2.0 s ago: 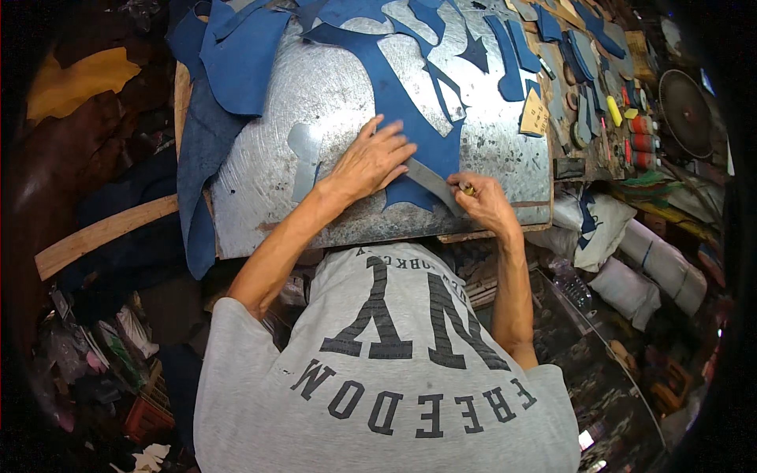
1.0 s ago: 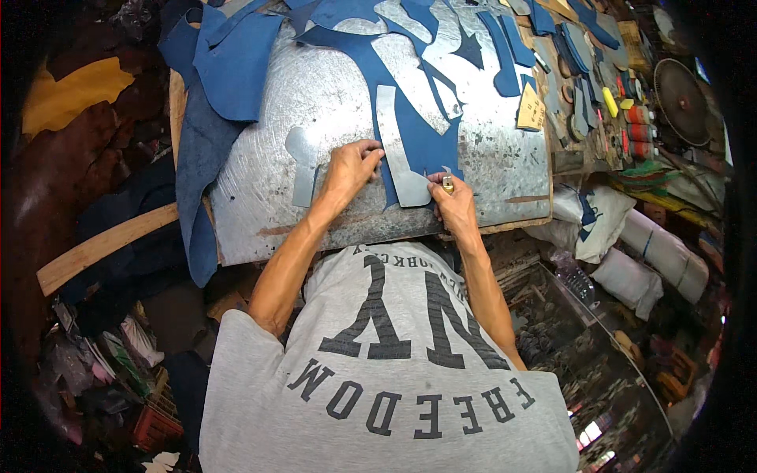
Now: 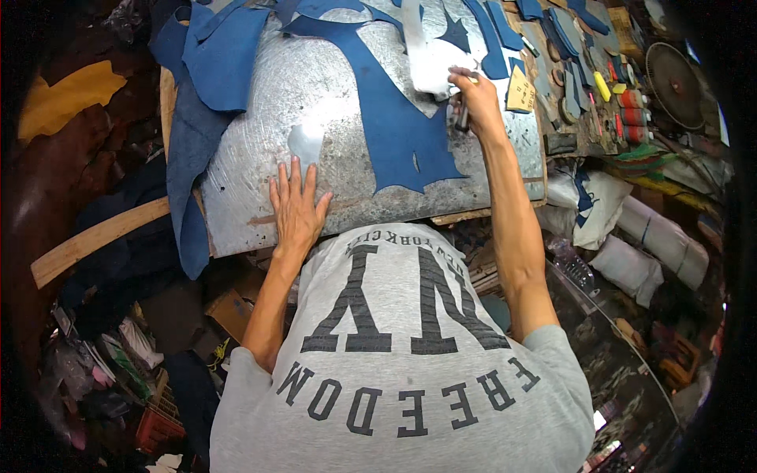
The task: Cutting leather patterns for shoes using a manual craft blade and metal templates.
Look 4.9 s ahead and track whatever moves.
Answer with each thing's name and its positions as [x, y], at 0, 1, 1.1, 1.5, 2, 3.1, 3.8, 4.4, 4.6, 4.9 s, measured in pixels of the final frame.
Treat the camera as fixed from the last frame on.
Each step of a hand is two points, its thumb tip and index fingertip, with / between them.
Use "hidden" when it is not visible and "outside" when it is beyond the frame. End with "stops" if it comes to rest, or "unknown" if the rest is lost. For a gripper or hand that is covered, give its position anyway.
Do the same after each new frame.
short boot-shaped metal template: [304, 151] [372, 235] [398, 196] [476, 158] [402, 142] [446, 76] [519, 151] [456, 128] [405, 143] [388, 144]
craft knife with brass collar: [465, 104] [419, 214] [445, 223] [491, 208] [528, 94] [476, 132] [515, 205] [478, 178] [445, 169] [425, 162]
yellow labelled pattern card: [519, 92] [519, 92] [519, 92] [519, 92] [516, 84] [518, 114] stops
left hand: [326, 195]/[308, 166] [330, 227]/[339, 209] [343, 189]/[345, 159] [440, 177]/[433, 140] [394, 141]/[382, 129] [416, 76]/[411, 71] [450, 241]/[461, 198] [338, 122]/[316, 88] [370, 156]/[358, 100] [374, 162]/[377, 100]
right hand: [451, 79]/[450, 75] [398, 219]/[394, 212] [427, 206]/[422, 201] [485, 185]/[484, 177] [498, 97]/[522, 94] [459, 102]/[456, 98] [522, 176]/[528, 171] [470, 153]/[470, 145] [427, 163]/[424, 157] [410, 163]/[406, 157]

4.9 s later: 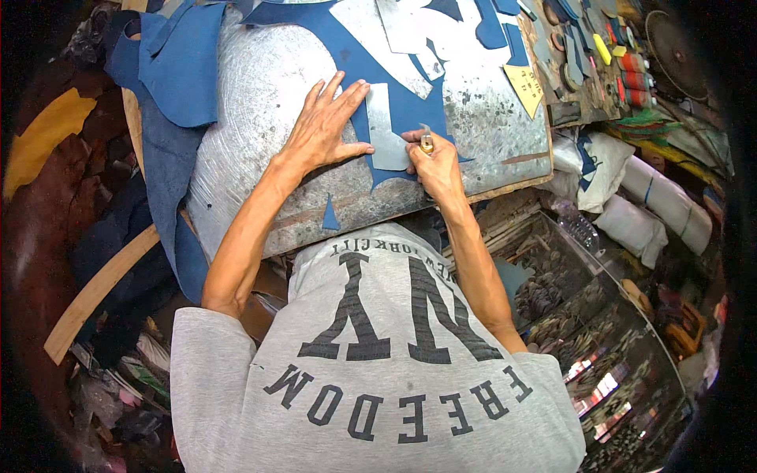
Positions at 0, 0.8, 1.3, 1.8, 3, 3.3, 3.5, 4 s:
short boot-shaped metal template: [384, 131] [384, 137] [379, 149] [452, 114] [435, 117] [443, 97] [453, 90] [442, 90]
craft knife with brass collar: [426, 145] [417, 185] [419, 186] [497, 166] [489, 157] [494, 153] [498, 145] [492, 143]
left hand: [370, 151]/[367, 84] [373, 153]/[368, 91] [351, 114]/[345, 86] [397, 98]/[392, 73] [372, 156]/[346, 130] [377, 171]/[354, 144] [380, 183]/[358, 152] [377, 182]/[363, 154]
right hand: [410, 148]/[405, 141] [404, 177]/[414, 158] [407, 180]/[415, 153] [487, 139]/[487, 132] [471, 134]/[471, 127] [477, 126]/[479, 118] [484, 118]/[485, 111] [476, 117]/[477, 108]

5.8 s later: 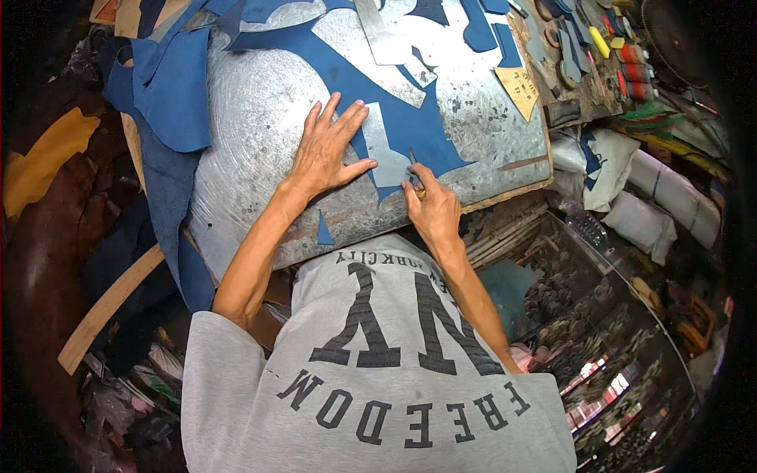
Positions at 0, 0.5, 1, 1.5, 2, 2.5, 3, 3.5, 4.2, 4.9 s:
short boot-shaped metal template: [383, 149] [388, 146] [389, 145] [392, 146] [391, 147] [382, 147] [377, 147] [375, 134] stops
craft knife with brass collar: [420, 192] [415, 196] [415, 195] [427, 195] [426, 186] [414, 169] [421, 169] [416, 173] [420, 181] [447, 245]
irregular blue leather remnant: [401, 121] [401, 121] [401, 121] [361, 110] [392, 121] stops
left hand: [373, 165]/[366, 108] [376, 150]/[380, 83] [375, 145]/[383, 85] [283, 36]/[287, 14] [360, 126]/[368, 74] [366, 163]/[370, 102] [368, 168]/[354, 105] [371, 169]/[359, 104] [369, 161]/[359, 99] [367, 158]/[364, 119]
right hand: [407, 184]/[416, 166] [401, 188]/[416, 165] [402, 188]/[416, 164] [418, 190]/[423, 167] [409, 186]/[414, 152] [404, 177]/[396, 135] [402, 170]/[409, 136] [402, 172]/[409, 145] [403, 179]/[408, 153] [451, 210]/[438, 204]

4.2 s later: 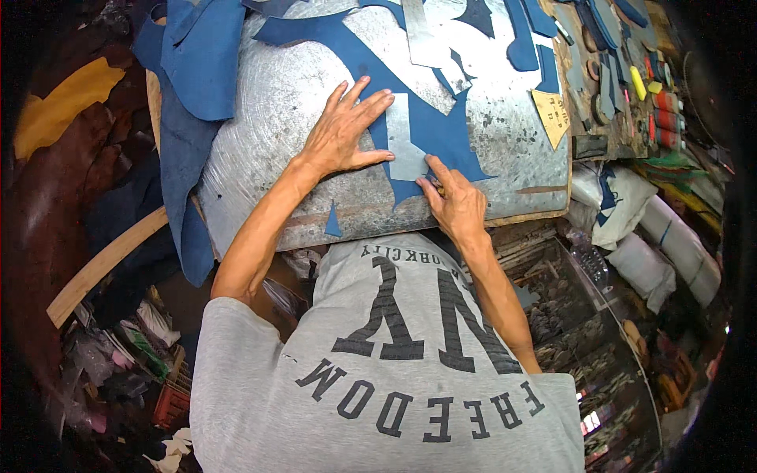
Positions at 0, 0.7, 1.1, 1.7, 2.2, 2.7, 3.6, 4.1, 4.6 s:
short boot-shaped metal template: [403, 141] [403, 139] [395, 151] hidden hidden [399, 122] [407, 137] stops
craft knife with brass collar: [439, 188] [453, 257] [403, 146] [398, 110] [398, 106] [401, 138] [407, 197] [411, 184] [433, 178]
left hand: [391, 159]/[393, 95] [390, 155]/[394, 116] [468, 131]/[423, 107] [478, 140]/[445, 104] [472, 151]/[440, 108] [453, 140]/[429, 113] [388, 154]/[411, 140] [398, 162]/[407, 143] [405, 163]/[402, 138]
right hand: [421, 183]/[431, 158] [464, 224]/[451, 215] [403, 156]/[407, 134] [396, 117]/[402, 99] [395, 113]/[401, 98] [399, 144]/[404, 130] [407, 202]/[413, 188] [420, 196]/[418, 180] [439, 185]/[432, 175]

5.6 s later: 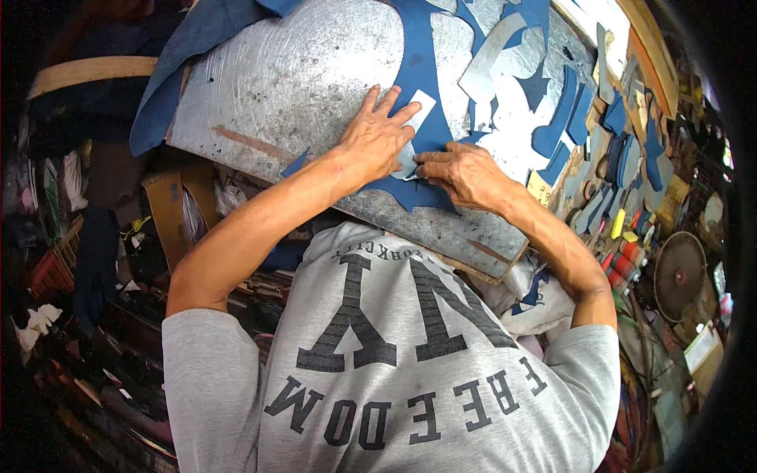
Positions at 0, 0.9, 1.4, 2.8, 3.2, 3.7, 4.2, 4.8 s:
craft knife with brass collar: [420, 174] [450, 146] [434, 103] [493, 116] [420, 38] [439, 123] [432, 126] [415, 153]
irregular blue leather remnant: [432, 130] [432, 130] [432, 130] [432, 130] [439, 161] [442, 155] stops
right hand: [438, 181]/[425, 172] [455, 162]/[447, 149] [443, 113]/[440, 101] [492, 130]/[490, 114] [399, 47]/[409, 37] [436, 129]/[447, 119] [431, 130]/[443, 122] [414, 158]/[424, 151]

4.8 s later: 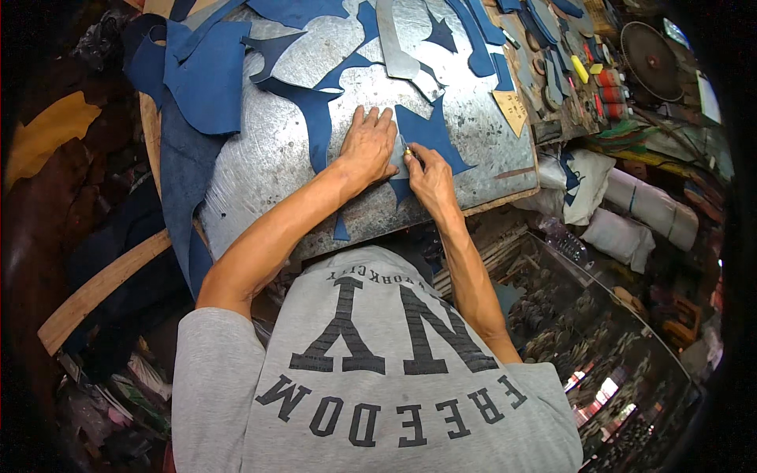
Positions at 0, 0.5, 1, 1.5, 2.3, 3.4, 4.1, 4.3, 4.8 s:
craft knife with brass collar: [408, 151] [413, 159] [427, 163] [426, 172] [449, 167] [626, 365] [680, 255] [642, 222] [592, 194]
irregular blue leather remnant: [427, 135] [427, 135] [427, 135] [427, 135] [427, 135] [553, 275] [648, 220] [625, 195] [569, 174]
left hand: [390, 170]/[390, 123] [392, 166]/[391, 124] [395, 164]/[396, 128] [399, 163]/[396, 127] [404, 159]/[394, 125] [497, 326]/[523, 273] [331, 242]/[335, 212] [326, 250]/[330, 224] [309, 243]/[314, 222]
right hand: [411, 155]/[412, 145] [419, 163]/[417, 153] [435, 167]/[429, 157] [431, 178]/[429, 165] [441, 169]/[452, 156] [658, 376]/[667, 352] [681, 236]/[678, 243] [642, 206]/[641, 212] [590, 187]/[587, 190]

